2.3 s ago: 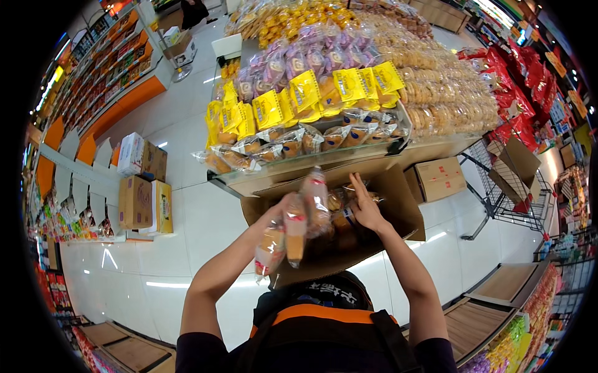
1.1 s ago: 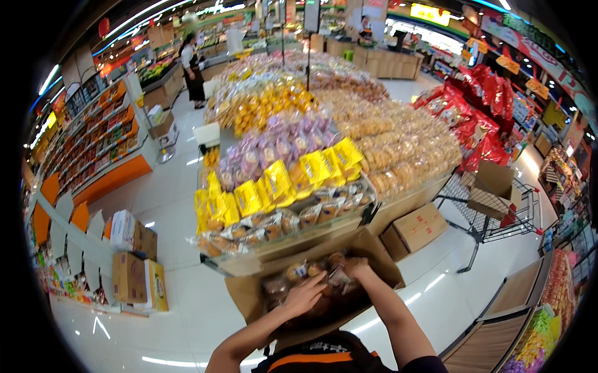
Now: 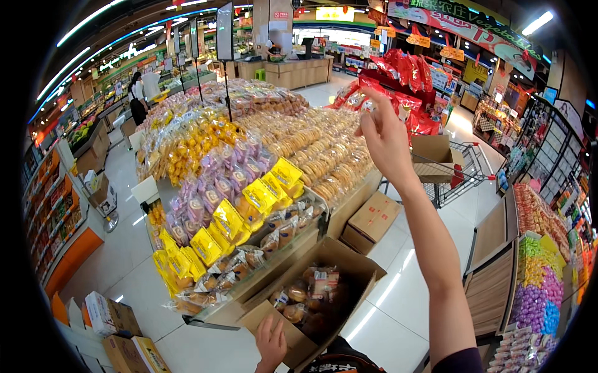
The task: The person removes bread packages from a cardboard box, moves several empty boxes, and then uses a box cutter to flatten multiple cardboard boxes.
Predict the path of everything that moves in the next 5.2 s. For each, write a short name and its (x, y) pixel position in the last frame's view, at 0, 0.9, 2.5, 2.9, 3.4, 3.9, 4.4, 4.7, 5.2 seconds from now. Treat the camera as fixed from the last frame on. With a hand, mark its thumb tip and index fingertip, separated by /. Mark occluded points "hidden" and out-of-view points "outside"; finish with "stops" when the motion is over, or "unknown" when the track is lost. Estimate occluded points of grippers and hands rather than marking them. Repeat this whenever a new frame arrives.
cardboard bread box with red labels: (316, 300) (311, 298) (332, 317) (335, 319) (320, 313) (316, 314) (321, 317) (317, 311) (314, 311)
left hand: (284, 334)/(281, 323) (263, 308)/(259, 304) outside (307, 348)/(291, 336) (306, 276)/(298, 264) (303, 273)/(299, 271) (324, 288)/(307, 261) (315, 282)/(308, 260) (305, 266)/(300, 258)
right hand: (365, 118)/(368, 91) (349, 261)/(346, 258) (356, 270)/(350, 257) (349, 276)/(342, 257) (337, 264)/(330, 250) (341, 265)/(337, 252) (332, 274)/(327, 259) (323, 276)/(317, 261) (328, 281)/(323, 265)

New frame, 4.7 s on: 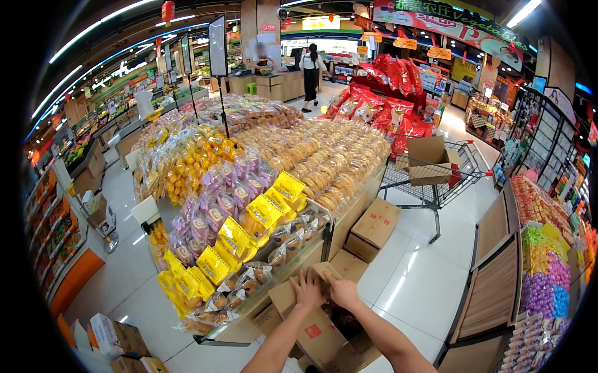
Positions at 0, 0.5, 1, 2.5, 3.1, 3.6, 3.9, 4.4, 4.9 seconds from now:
cardboard bread box with red labels: (329, 322) (325, 322) (331, 315) (328, 306) (336, 311) (333, 306) (338, 308) (339, 310) (331, 308)
left hand: (324, 294)/(315, 272) (312, 278)/(306, 271) (305, 279)/(302, 275) (293, 331)/(277, 331) (316, 361)/(319, 366) (321, 294)/(321, 278) (328, 289)/(326, 271) (343, 280)/(345, 258) (333, 263)/(334, 256)
right hand: (331, 286)/(325, 273) (337, 291)/(331, 276) (328, 312)/(322, 299) (377, 288)/(374, 278) (334, 276)/(345, 255) (336, 282)/(355, 267) (356, 267)/(359, 266) (362, 267)/(363, 257) (351, 279)/(354, 263)

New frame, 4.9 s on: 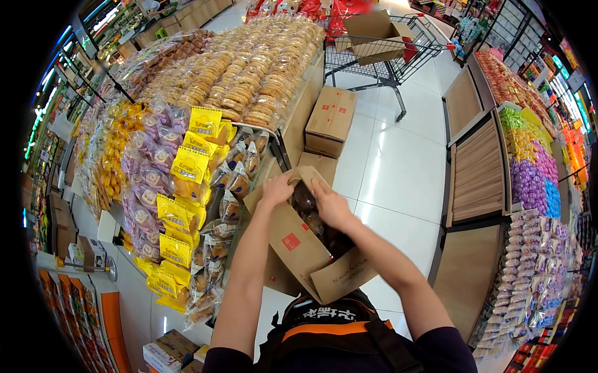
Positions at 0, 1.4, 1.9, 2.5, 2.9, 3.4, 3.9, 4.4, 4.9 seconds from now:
cardboard bread box with red labels: (310, 235) (307, 220) (313, 222) (289, 229) (291, 230) (296, 224) (287, 225) (282, 220) (287, 223)
left hand: (293, 185)/(291, 175) (319, 209)/(313, 189) (316, 283)/(293, 265) (269, 273)/(269, 259) (287, 292)/(288, 281) (281, 288)/(263, 281) (293, 281)/(268, 287) (275, 286)/(259, 289) (239, 264)/(227, 264)
right hand: (319, 199)/(316, 179) (361, 222)/(366, 211) (364, 242)/(362, 239) (316, 283)/(317, 286) (331, 278)/(331, 278) (352, 266)/(349, 261) (378, 182)/(372, 172) outside (337, 168)/(337, 172)

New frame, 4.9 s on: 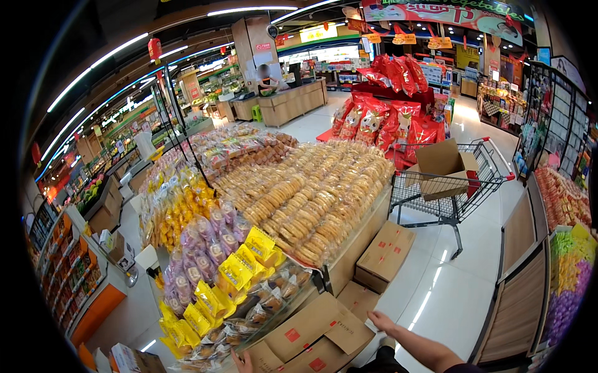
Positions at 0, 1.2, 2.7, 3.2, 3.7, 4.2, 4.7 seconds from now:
cardboard bread box with red labels: (306, 340) (390, 310) (390, 234) stops
left hand: (247, 353)/(238, 347) (356, 325)/(351, 329) (436, 203)/(428, 192) (485, 257)/(484, 263) (410, 286)/(406, 279) (447, 238)/(448, 239) (442, 210)/(444, 212)
right hand: (366, 313)/(367, 314) (442, 282)/(435, 289) (393, 284)/(394, 279) (424, 323)/(419, 326) (439, 316)/(435, 316) (485, 233)/(482, 230) (469, 186)/(472, 181)

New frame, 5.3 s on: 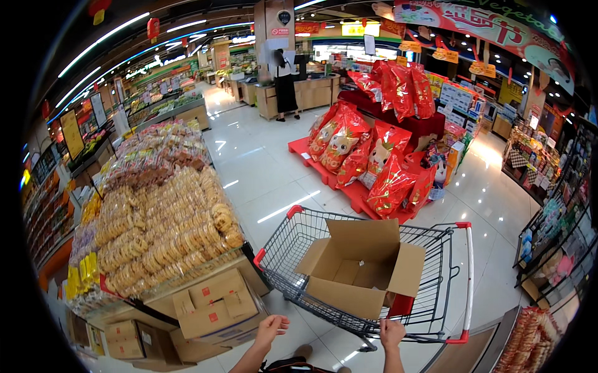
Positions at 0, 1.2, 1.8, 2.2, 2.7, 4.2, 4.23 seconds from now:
metal shopping cart with red corners: (366, 278) (423, 297) (411, 312) (409, 321) (407, 327) outside outside
empty open cardboard box: (361, 266) (418, 298) (411, 307) (412, 317) (413, 327) outside outside
left hand: (278, 318)/(285, 320) outside outside outside (149, 372)/(154, 372) (157, 359)/(162, 361) (157, 359)/(162, 361)
right hand: (382, 321)/(386, 327) (345, 349)/(348, 341) (350, 350)/(355, 345) (339, 344)/(346, 341) (340, 359)/(346, 359) outside outside

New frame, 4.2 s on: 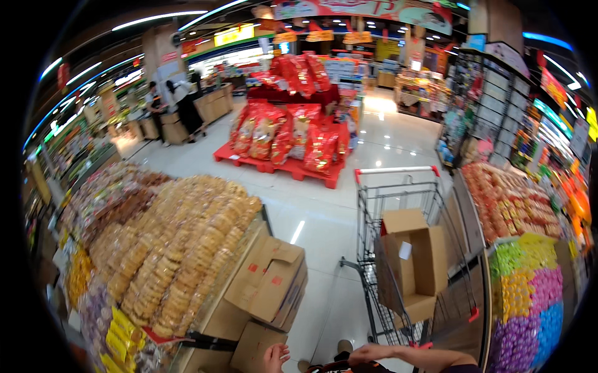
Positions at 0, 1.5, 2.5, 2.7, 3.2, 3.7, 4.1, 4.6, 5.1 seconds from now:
empty open cardboard box: (411, 263) (411, 263) (411, 263) (411, 263) (414, 284) (433, 264) (464, 231) (494, 238) (442, 285)
red box cutter: hidden (325, 350) (367, 302) (414, 261) (433, 248) (463, 234) (514, 217) (564, 209) (520, 277)
left hand: (280, 348)/(284, 346) (319, 361)/(323, 359) (365, 313)/(366, 307) (382, 301)/(379, 293) (371, 291)/(371, 290) (390, 295)/(392, 294) (403, 306)/(407, 300) (428, 336)/(437, 321) (403, 303)/(407, 286)
right hand: (353, 356)/(349, 361) (328, 346)/(326, 345) (372, 298)/(365, 291) (414, 258)/(409, 255) (432, 256)/(435, 249) (462, 241)/(465, 233) (507, 221)/(514, 215) (555, 211)/(558, 204) (514, 276)/(515, 262)

